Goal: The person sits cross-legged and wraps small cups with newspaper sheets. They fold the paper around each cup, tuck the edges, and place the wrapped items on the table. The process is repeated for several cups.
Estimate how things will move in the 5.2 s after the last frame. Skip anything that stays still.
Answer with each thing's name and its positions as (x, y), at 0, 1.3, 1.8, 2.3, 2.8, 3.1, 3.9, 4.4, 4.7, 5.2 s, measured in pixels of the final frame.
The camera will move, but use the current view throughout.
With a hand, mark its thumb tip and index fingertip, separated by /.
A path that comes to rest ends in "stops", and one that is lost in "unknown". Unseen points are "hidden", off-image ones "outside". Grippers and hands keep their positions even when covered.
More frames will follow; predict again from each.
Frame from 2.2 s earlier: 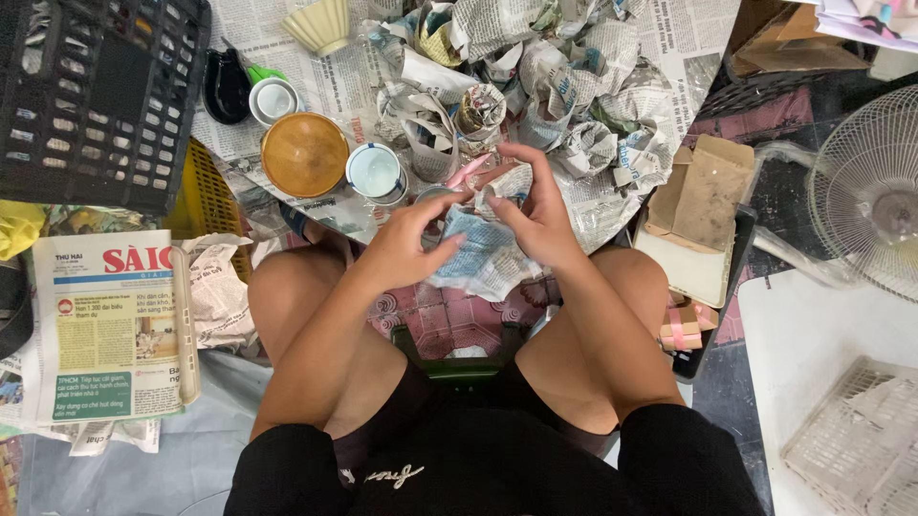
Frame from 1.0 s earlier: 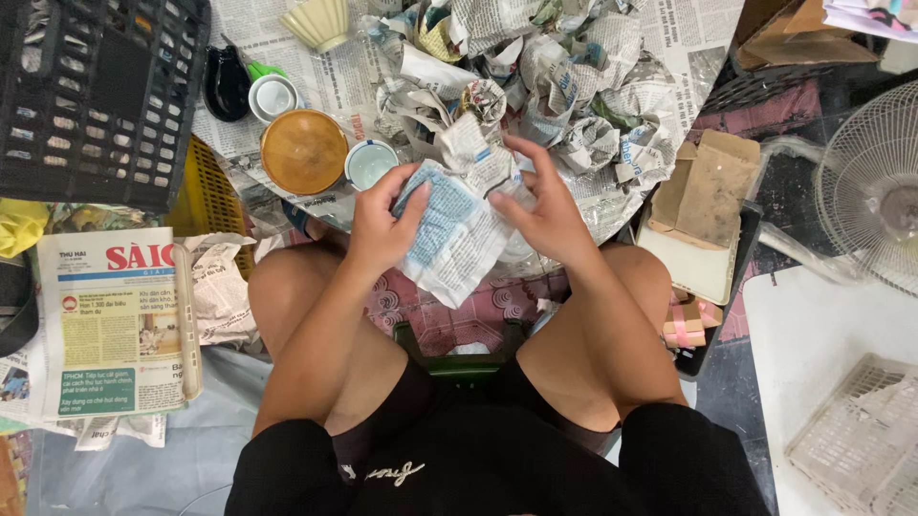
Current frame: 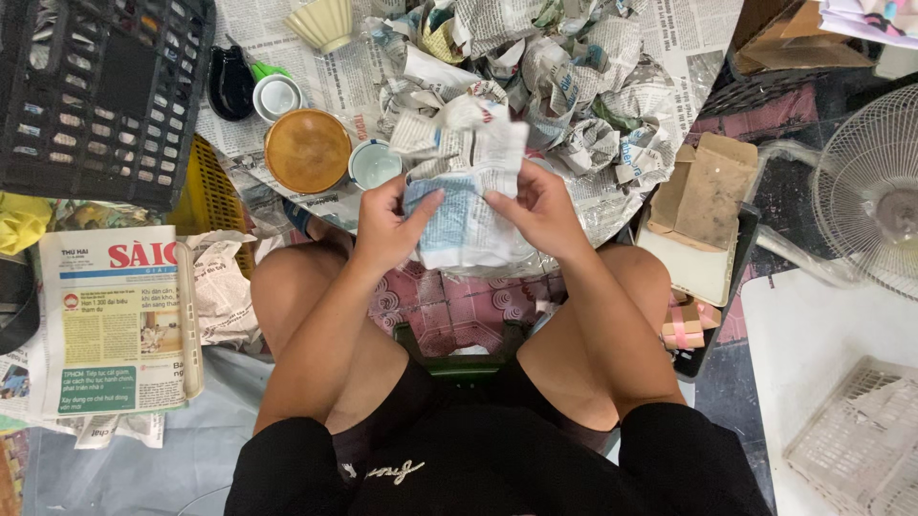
small newspaper sheet with blue patch: (466, 201) (472, 212) (473, 217) (472, 240) (474, 241) (480, 247) (449, 194) (454, 180) (454, 198) (461, 219)
left hand: (438, 198)/(436, 188) (407, 195)/(423, 186) (405, 210)/(433, 205) (458, 222)/(453, 209) (463, 225)/(456, 212) (471, 249)/(455, 240) (447, 201)/(447, 186) (429, 193)/(429, 191) (425, 196)/(427, 180) (413, 214)/(438, 210)
right hand: (491, 198)/(487, 171) (516, 200)/(504, 171) (527, 177)/(504, 183) (478, 219)/(478, 175) (489, 197)/(487, 185) (493, 199)/(492, 191) (470, 210)/(466, 195) (485, 198)/(476, 179) (488, 195)/(484, 178) (508, 198)/(487, 198)

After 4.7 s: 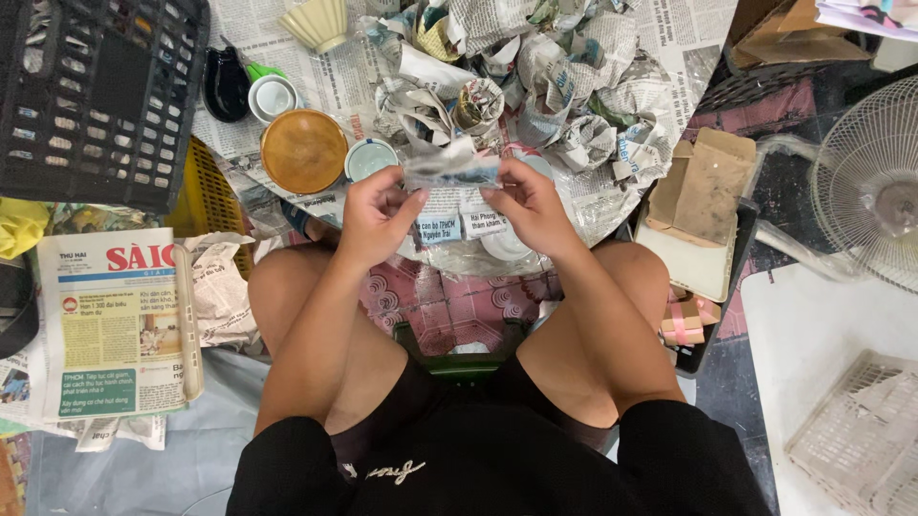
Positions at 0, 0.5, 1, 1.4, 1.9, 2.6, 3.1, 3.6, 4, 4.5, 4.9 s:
small newspaper sheet with blue patch: (452, 198) (459, 218) (473, 214) (468, 221) (458, 196) (457, 213) (459, 203) (456, 211) (460, 206) (466, 202) (478, 174)
left hand: (423, 196)/(424, 180) (411, 214)/(436, 210) (447, 212)/(449, 193) (450, 218)/(450, 202) (440, 204)/(439, 193) (425, 217)/(454, 210) (434, 228)/(457, 211) (445, 204)/(442, 191) (448, 207)/(446, 190) (448, 207)/(446, 193) (400, 188)/(423, 161)
right hand: (486, 195)/(481, 177) (505, 197)/(484, 198) (480, 197)/(494, 164) (472, 210)/(484, 152) (475, 203)/(470, 187) (490, 209)/(473, 202) (472, 202)/(469, 182) (465, 210)/(466, 173) (474, 200)/(476, 194) (480, 197)/(483, 196) (480, 183)/(482, 169)

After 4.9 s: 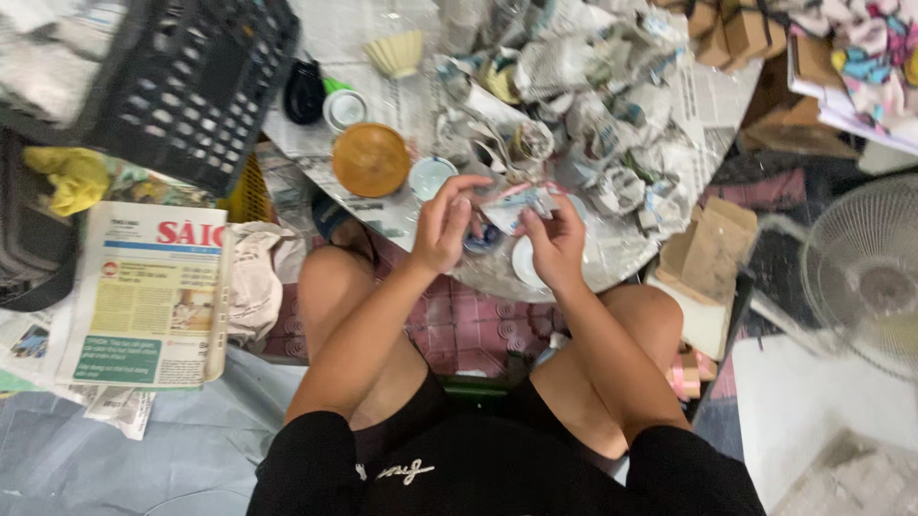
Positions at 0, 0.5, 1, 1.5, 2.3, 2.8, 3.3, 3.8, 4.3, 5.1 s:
small newspaper sheet with blue patch: (516, 208) (402, 170) outside outside hidden hidden hidden hidden hidden hidden
large newspaper sheet with blue headline: (475, 152) (475, 152) (475, 152) (475, 152) (475, 152) (470, 155) (470, 155) (476, 156) (523, 164) (513, 200)
left hand: (465, 202)/(484, 184) (376, 185)/(412, 152) (382, 175)/(371, 142) (434, 168)/(421, 135) (497, 193)/(485, 136) (489, 189)/(487, 151) (491, 190)/(484, 160) (493, 191)/(495, 158) (528, 194)/(521, 166) (511, 253)/(503, 189)
right hand: (526, 212)/(530, 200) (339, 243)/(367, 197) (254, 130)/(194, 35) (532, 200)/(542, 157) (571, 200)/(590, 164) (565, 201)/(583, 166) (557, 202)/(579, 165) (557, 201)/(579, 164) (581, 187)/(570, 169) (527, 224)/(568, 163)

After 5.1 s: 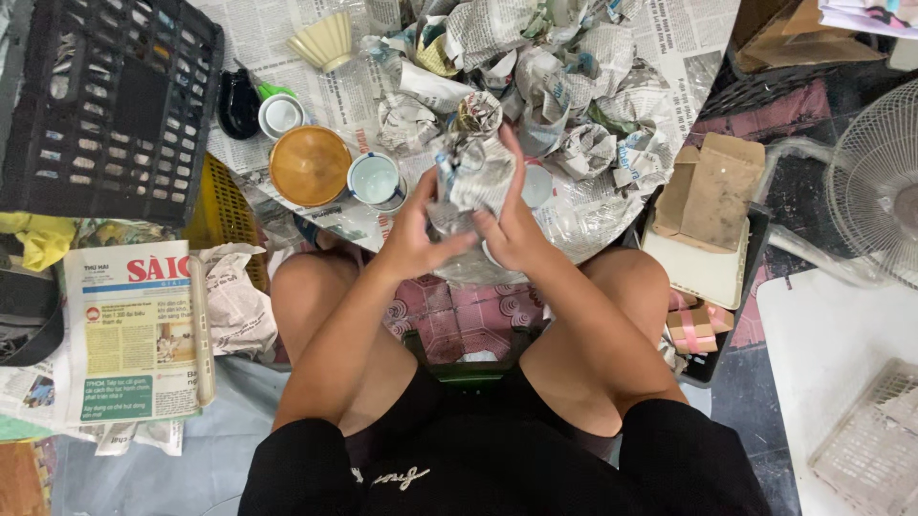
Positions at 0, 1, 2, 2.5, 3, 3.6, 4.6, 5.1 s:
large newspaper sheet with blue headline: (470, 179) (475, 236) (435, 184) (479, 190) (436, 173) (388, 152) (420, 145) (416, 138)
blue ceramic cup: hidden hidden (426, 221) (484, 218) (502, 204) (483, 170) (487, 184) (488, 187)
left hand: (467, 240)/(449, 173) (461, 289)/(468, 208) (366, 186)/(433, 173) (426, 202)/(461, 197) (401, 180)/(406, 179) (339, 174)/(353, 158) (367, 174)/(380, 160) (375, 179)/(385, 168)
right hand: (471, 211)/(509, 136) (491, 251)/(509, 224) (454, 277)/(450, 258) (458, 246)/(475, 213) (495, 255)/(531, 207) (486, 200)/(501, 180) (493, 213)/(499, 201) (498, 186)/(501, 162)

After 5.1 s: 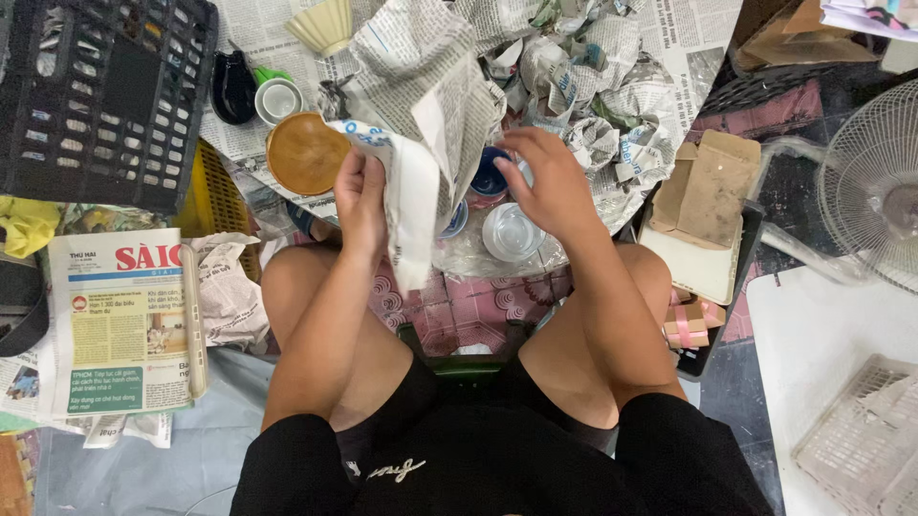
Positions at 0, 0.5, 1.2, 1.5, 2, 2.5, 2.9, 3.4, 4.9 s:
large newspaper sheet with blue headline: (416, 122) (452, 142) (475, 179) (506, 181) (487, 179) (445, 140) (461, 164) (483, 198) (479, 250)
left hand: (374, 162)/(384, 152) (427, 191)/(425, 172) (439, 197)/(423, 196) (436, 192)/(420, 186) (422, 181)/(424, 172) (384, 159)/(383, 157) (404, 171)/(402, 162) (397, 178)/(407, 164) (469, 236)/(464, 220)
right hand: (499, 170)/(502, 146) (474, 218)/(511, 120) (542, 154)/(538, 133) (573, 125)/(555, 138) (570, 129)/(550, 136) (518, 144)/(518, 152) (533, 144)/(527, 125) (526, 170)/(531, 127) (491, 217)/(492, 178)

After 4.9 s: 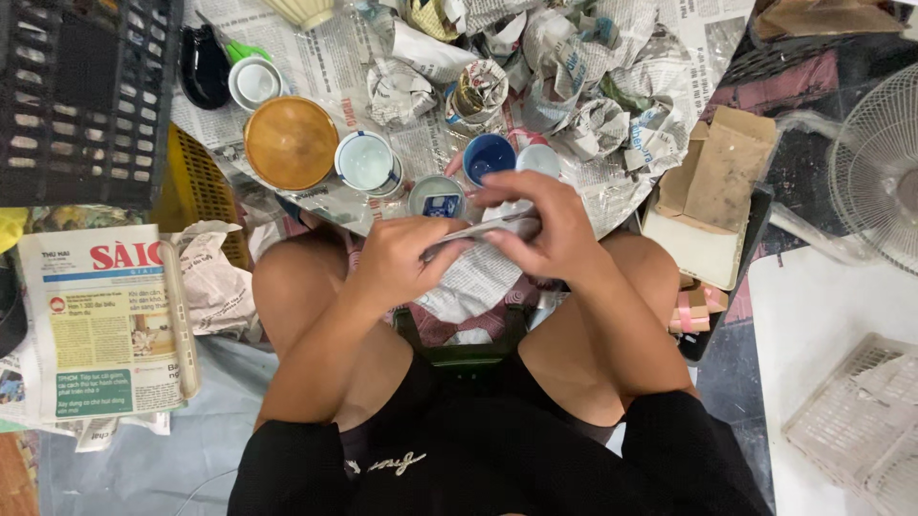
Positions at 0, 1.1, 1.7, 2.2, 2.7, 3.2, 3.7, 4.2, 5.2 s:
large newspaper sheet with blue headline: (480, 261) (483, 245) (482, 175) (466, 165) (457, 171) (459, 192) (467, 191) (471, 224) (448, 178)
left hand: (469, 245)/(463, 227) (468, 259)/(463, 235) (433, 194)/(429, 188) (414, 178)/(414, 180) (404, 176)/(406, 166) (394, 173)/(407, 161) (386, 200)/(412, 190) (454, 216)/(450, 203) (430, 186)/(427, 176)
right hand: (492, 225)/(494, 186) (512, 172)/(517, 166) (521, 152)/(537, 118) (495, 166)/(488, 145) (495, 164)/(491, 142) (511, 168)/(505, 148) (521, 172)/(509, 160) (476, 199)/(477, 172) (478, 188)/(476, 163)

